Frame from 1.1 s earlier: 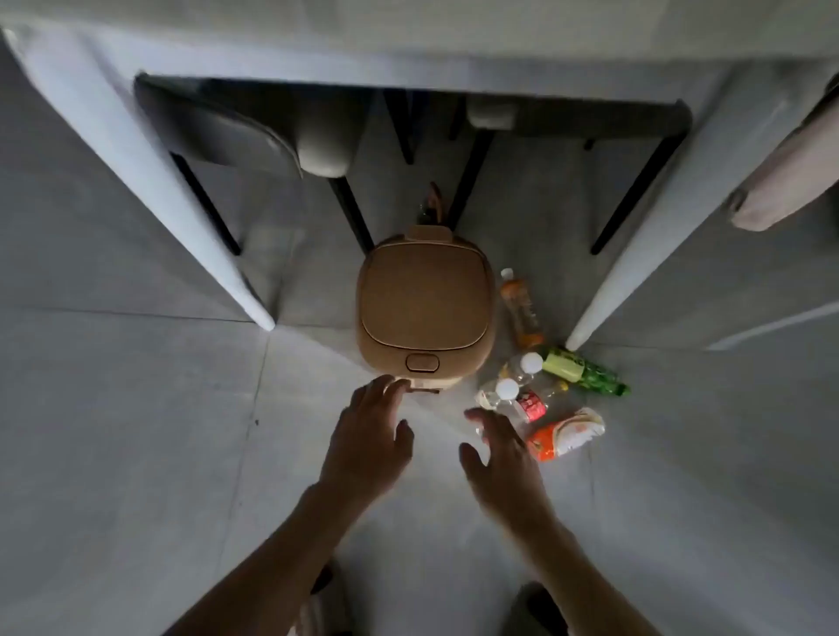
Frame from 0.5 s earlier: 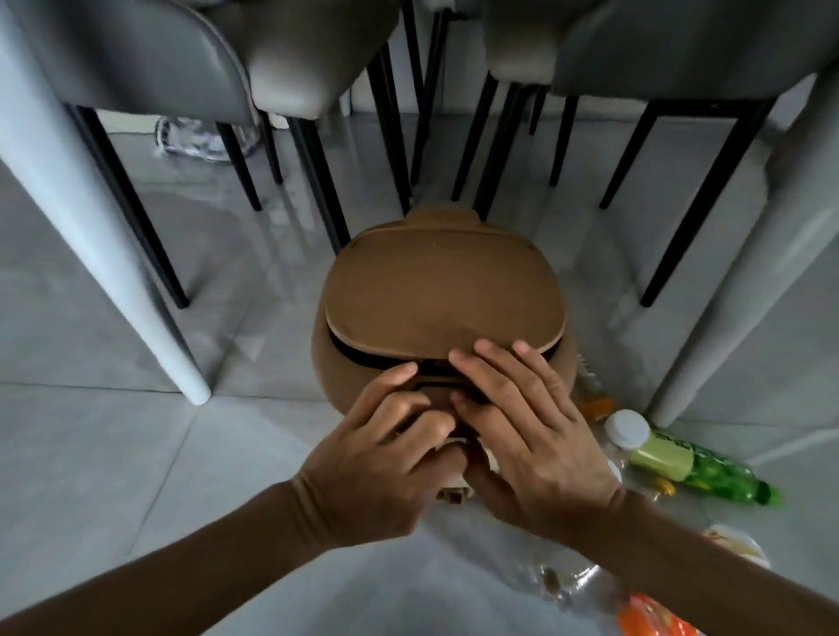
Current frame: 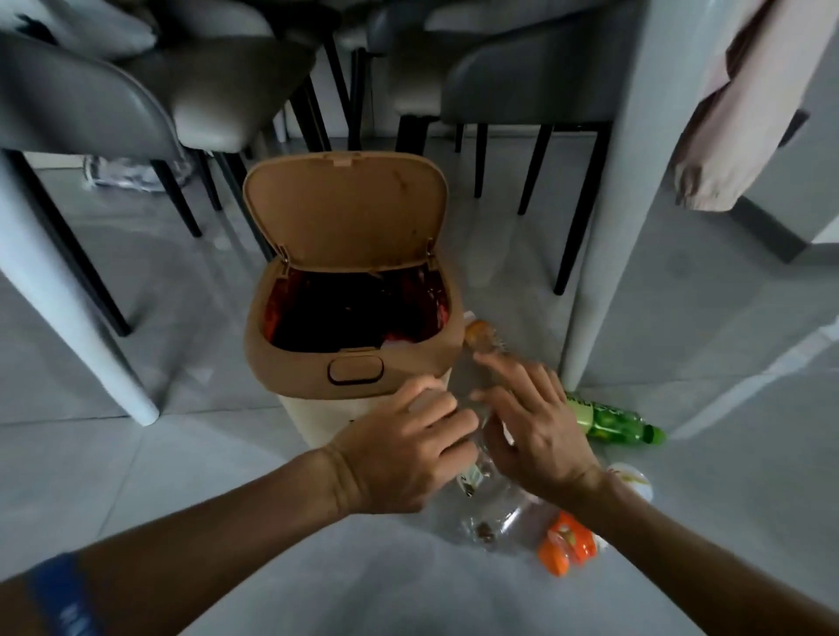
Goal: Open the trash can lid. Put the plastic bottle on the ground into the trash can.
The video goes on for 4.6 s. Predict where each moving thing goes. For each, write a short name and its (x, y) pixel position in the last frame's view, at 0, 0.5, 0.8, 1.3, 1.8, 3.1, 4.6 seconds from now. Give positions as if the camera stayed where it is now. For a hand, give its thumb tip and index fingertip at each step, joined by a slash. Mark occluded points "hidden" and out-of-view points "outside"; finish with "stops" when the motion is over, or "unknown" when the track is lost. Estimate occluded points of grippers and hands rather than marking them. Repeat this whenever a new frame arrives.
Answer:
clear bottle with white cap and pale label: (472, 475) (472, 475) (504, 444) (501, 256) (330, 300) stops
clear bottle with white cap and yellowish label: (513, 414) (513, 414) (515, 417) (561, 271) (408, 278) (369, 313) (369, 313)
clear bottle with red label and yellow cap: (502, 509) (502, 509) (502, 509) (502, 509) (502, 509) (540, 475) (334, 306)
orange and white bottle with orange cap: (590, 522) (590, 522) (590, 522) (590, 522) (590, 522) (590, 522) (407, 288)
left hand: (448, 438)/(447, 440) (495, 448)/(520, 417) (512, 440)/(522, 409) (514, 180)/(510, 128) (331, 278)/(333, 230) (556, 497)/(524, 461) (336, 281)/(332, 250)
right hand: (490, 409)/(479, 399) (542, 417)/(521, 357) (515, 410)/(505, 361) (569, 240)/(601, 199) (419, 227)/(445, 194) (608, 514)/(634, 530) (406, 279)/(406, 239)

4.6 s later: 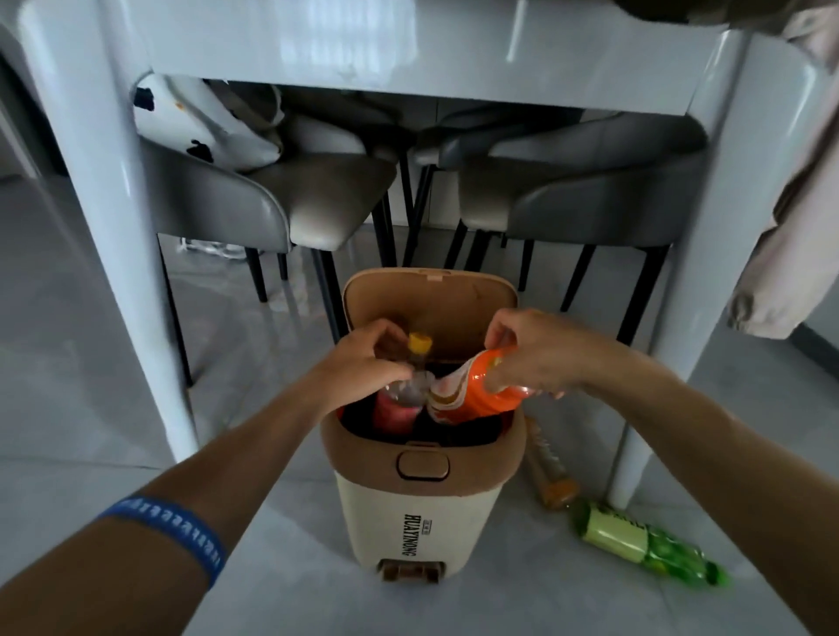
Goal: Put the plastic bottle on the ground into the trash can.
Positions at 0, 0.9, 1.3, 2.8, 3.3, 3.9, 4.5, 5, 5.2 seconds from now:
clear bottle with red label and yellow cap: (402, 393) (407, 414) (407, 414) (407, 414) (407, 414) hidden hidden (403, 388) (389, 405)
orange and white bottle with orange cap: (477, 388) (467, 419) (467, 419) (467, 419) hidden hidden hidden hidden hidden
slim orange-label bottle with white cap: (547, 466) (547, 466) (554, 453) (582, 537) (462, 303) (404, 390) (437, 405) (454, 393) (407, 436)
green tea bottle: (648, 547) (648, 547) (655, 541) (651, 515) (560, 301) (447, 415) (451, 407) (455, 399) (457, 395)
left hand: (412, 374)/(411, 344) (609, 449)/(606, 413) (578, 521)/(584, 485) (606, 561)/(575, 515) (521, 256)/(482, 226) (392, 379)/(394, 357) (392, 398)/(422, 364) (405, 366)/(426, 337) (378, 380)/(401, 367)
right hand: (485, 384)/(484, 345) (635, 455)/(627, 456) (635, 543)/(626, 495) (635, 495)/(609, 500) (552, 279)/(542, 284) (446, 380)/(467, 325) (451, 377)/(455, 350) (480, 346)/(501, 334) (401, 430)/(405, 433)

